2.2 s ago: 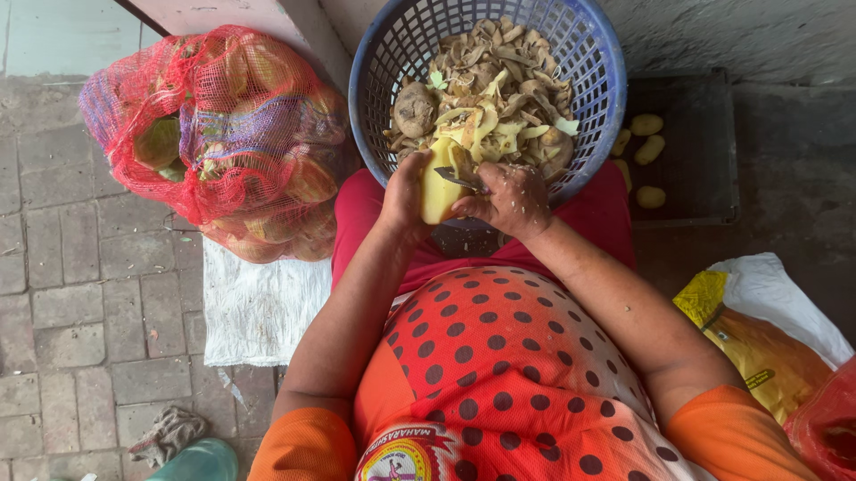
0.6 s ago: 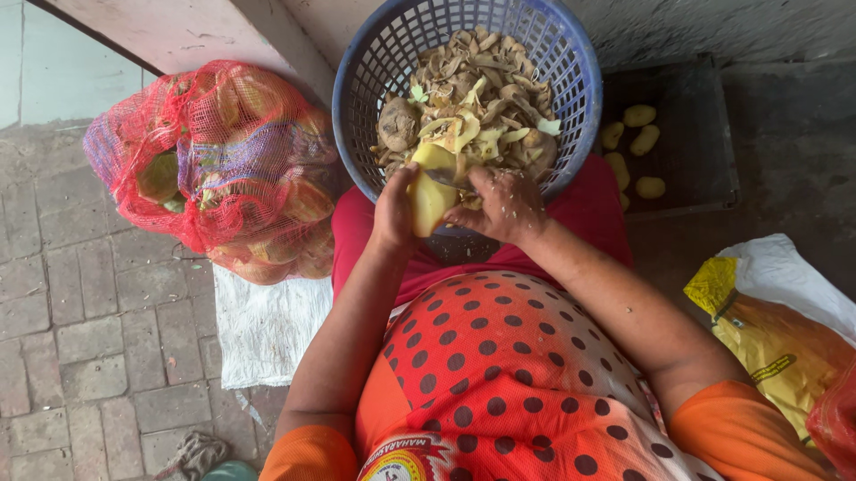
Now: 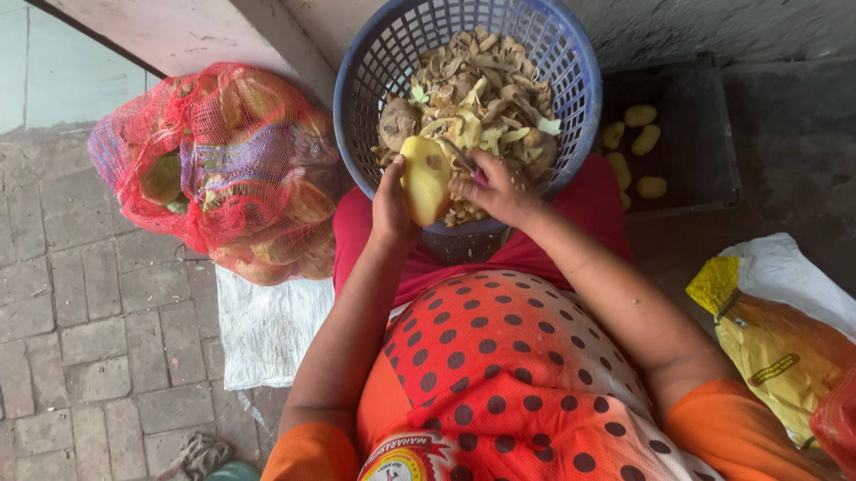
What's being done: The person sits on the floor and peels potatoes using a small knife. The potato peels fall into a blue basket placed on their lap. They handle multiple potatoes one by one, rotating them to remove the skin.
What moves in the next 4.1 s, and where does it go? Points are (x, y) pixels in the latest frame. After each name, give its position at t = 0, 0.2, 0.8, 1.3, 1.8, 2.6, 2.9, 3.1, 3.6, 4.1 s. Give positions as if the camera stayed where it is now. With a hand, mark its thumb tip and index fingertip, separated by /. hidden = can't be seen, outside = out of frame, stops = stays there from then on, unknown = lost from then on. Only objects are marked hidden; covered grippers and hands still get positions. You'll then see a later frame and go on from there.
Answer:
small knife with pink handle: (471, 167) (466, 163) (469, 178) (468, 198) (494, 173) (735, 198) (710, 219) (696, 228) (685, 231) (683, 227)
long peeled potato: (424, 179) (437, 188) (440, 199) (431, 188) (428, 177) (634, 146) stops
left hand: (397, 159)/(429, 154) (410, 164)/(442, 162) (418, 169)/(445, 170) (412, 161)/(435, 161) (400, 151)/(430, 143) (489, 205)/(493, 179) (473, 177)/(469, 151) (512, 166)/(510, 132) (523, 169)/(512, 137) (506, 216)/(506, 169)
right hand: (460, 185)/(458, 172) (454, 221)/(467, 143) (454, 225)/(475, 167) (452, 212)/(445, 186) (465, 187)/(467, 162) (723, 172)/(723, 172) (699, 198)/(697, 200) (685, 206)/(686, 207) (666, 219)/(667, 218) (665, 217)/(667, 215)

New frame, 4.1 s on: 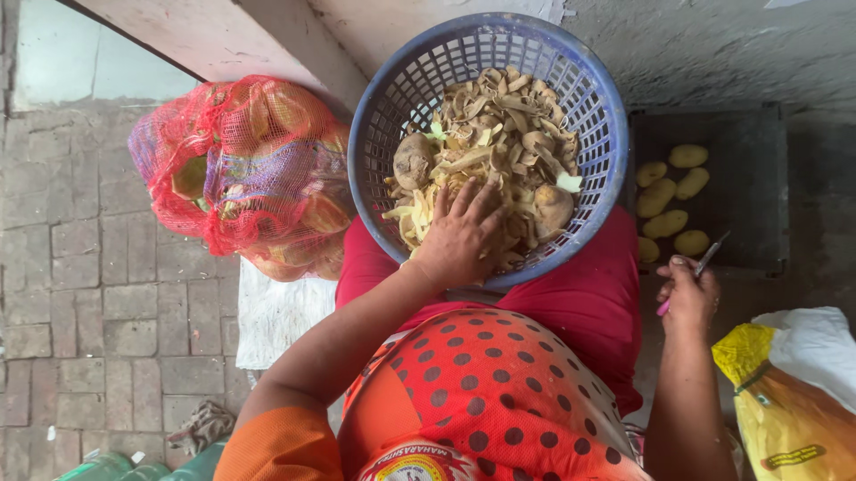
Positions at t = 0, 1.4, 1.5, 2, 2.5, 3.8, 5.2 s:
small knife with pink handle: (693, 274) (689, 284) (688, 280) (700, 282) (581, 229) (431, 212) (423, 214)
plump oval potato: hidden (472, 128) (473, 127) (454, 94) (420, 165) (420, 206) (416, 196)
left hand: (500, 250)/(506, 201) (480, 141)/(465, 122) (477, 146)/(474, 122) (449, 101)/(448, 57) (389, 151)/(436, 153) (392, 187)/(432, 191) (401, 185)/(431, 180)
right hand: (675, 260)/(678, 258) (669, 275)/(665, 274) (668, 273)/(665, 272) (678, 274)/(678, 271) (561, 231)/(560, 199) (405, 240)/(443, 203) (404, 231)/(446, 213)

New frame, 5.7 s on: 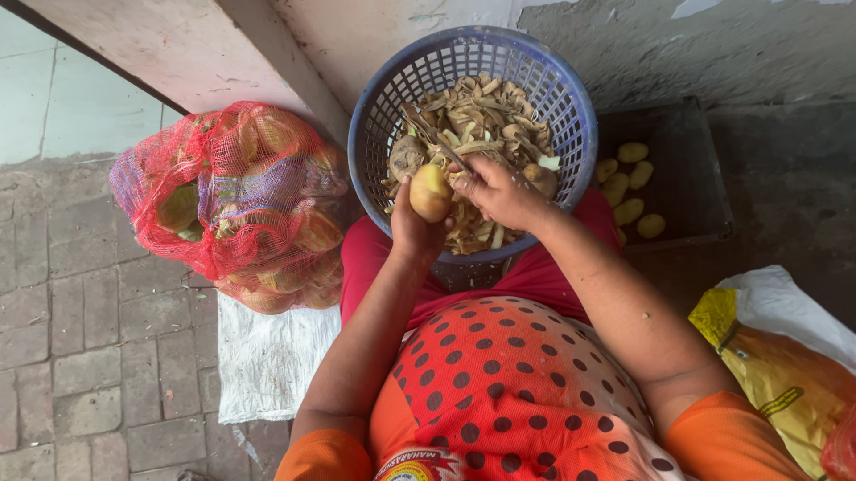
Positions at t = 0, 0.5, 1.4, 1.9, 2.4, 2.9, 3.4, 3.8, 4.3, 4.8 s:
small knife with pink handle: (461, 164) (464, 180) (465, 209) (467, 184) (467, 190) (472, 190) (475, 173) (488, 175) (466, 180) (440, 244)
plump oval potato: (429, 192) (445, 198) (443, 195) (439, 206) (442, 201) (449, 193) (452, 195) (450, 201) (453, 212) (418, 195)
left hand: (406, 178)/(440, 174) (409, 175)/(429, 171) (418, 181)/(454, 192) (420, 179)/(458, 183) (411, 178)/(456, 179) (416, 181)/(459, 183) (423, 185)/(458, 183) (418, 186)/(458, 184) (424, 190)/(462, 189) (394, 174)/(425, 165)
right hand: (456, 184)/(451, 172) (445, 237)/(479, 182) (448, 221)/(484, 193) (452, 231)/(461, 175) (445, 235)/(467, 183) (448, 210)/(479, 185) (464, 188)/(469, 180) (469, 211)/(484, 169) (458, 222)/(472, 175) (419, 265)/(443, 238)

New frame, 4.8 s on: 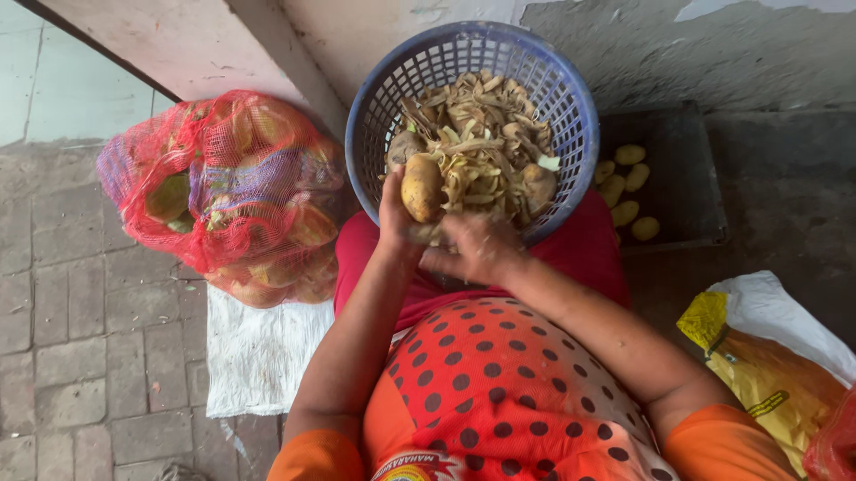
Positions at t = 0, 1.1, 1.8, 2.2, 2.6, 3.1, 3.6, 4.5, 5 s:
small knife with pink handle: (443, 238) (474, 185) (464, 198) (463, 185) (455, 199) (470, 169) (461, 192) (474, 172) (467, 169)
plump oval potato: (421, 187) (455, 204) (449, 193) (446, 183) (437, 180) (445, 192) (445, 201) (436, 188) (446, 201)
left hand: (398, 165)/(429, 157) (432, 180)/(446, 175) (422, 172)/(448, 165) (414, 168)/(446, 166) (408, 174)/(441, 164) (429, 172)/(454, 168) (424, 175)/(450, 170) (416, 172)/(445, 170) (430, 176)/(461, 181)
right hand: (422, 258)/(446, 231) (455, 235)/(485, 188) (443, 227)/(467, 181) (443, 221)/(472, 175) (443, 208)/(475, 195) (460, 226)/(472, 158) (446, 222)/(466, 174) (461, 194)/(464, 161) (460, 221)/(476, 168)

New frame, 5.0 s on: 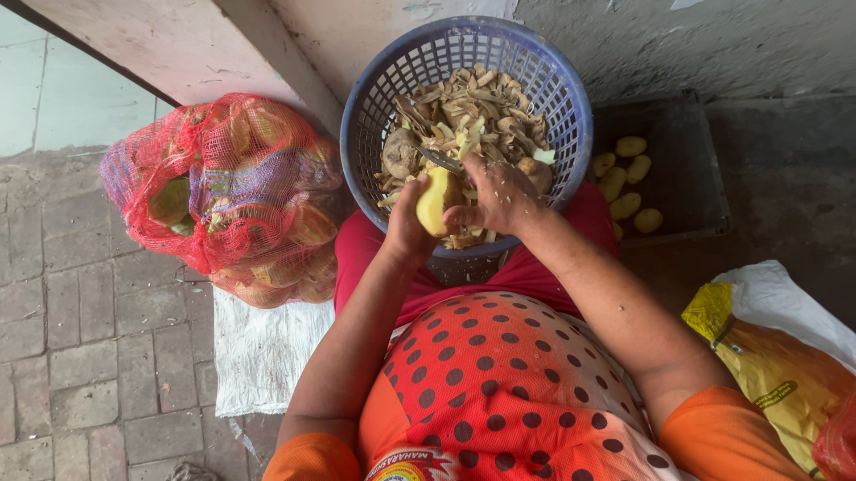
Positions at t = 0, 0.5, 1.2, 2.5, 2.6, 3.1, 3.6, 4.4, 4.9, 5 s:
small knife with pink handle: (457, 168) (462, 186) (455, 200) (481, 170) (487, 174) (495, 192) (506, 179) (466, 179) (466, 188) (465, 189)
right hand: (451, 220)/(467, 166) (447, 239)/(472, 184) (439, 231)/(473, 200) (470, 179)/(466, 182) (483, 176)/(472, 185) (498, 186)/(483, 212) (501, 170)/(482, 181) (454, 219)/(479, 185) (455, 210)/(473, 194) (453, 220)/(471, 196)

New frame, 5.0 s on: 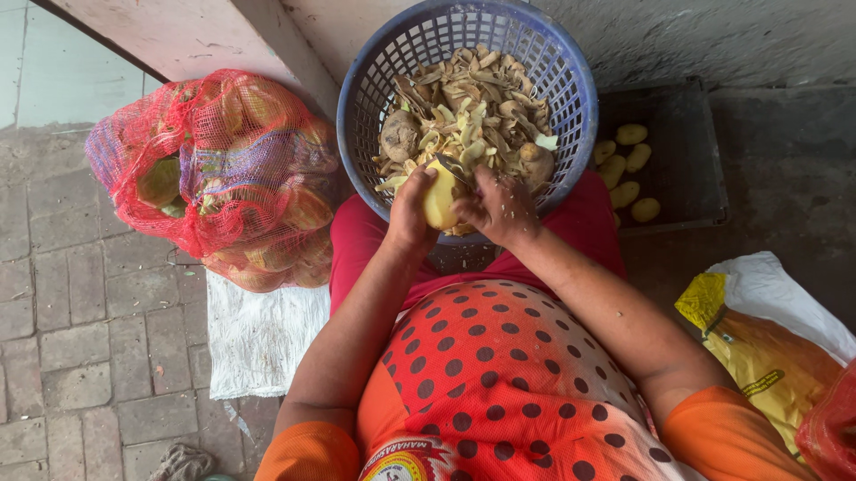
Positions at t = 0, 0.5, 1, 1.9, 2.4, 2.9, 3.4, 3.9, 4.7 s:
small knife with pink handle: (465, 178) (464, 182) (459, 188) (464, 166) (473, 167) (465, 173) (457, 197) (467, 164) (452, 186)
plump oval potato: (444, 194) (442, 187) (437, 187) (432, 189) (436, 182) (437, 187) (435, 179) (440, 188) (440, 186)
left hand: (429, 172)/(447, 164) (422, 166)/(441, 160) (424, 160)/(446, 158) (413, 169)/(440, 164) (418, 163)/(438, 156) (419, 164)/(435, 164) (410, 159)/(439, 153) (420, 171)/(441, 156) (423, 175)/(431, 155)
right hand: (452, 210)/(470, 185) (444, 224)/(473, 171) (442, 223)/(477, 189) (452, 223)/(470, 156) (457, 212)/(480, 161) (452, 214)/(479, 177) (444, 207)/(455, 179) (451, 218)/(477, 156) (441, 198)/(464, 199)

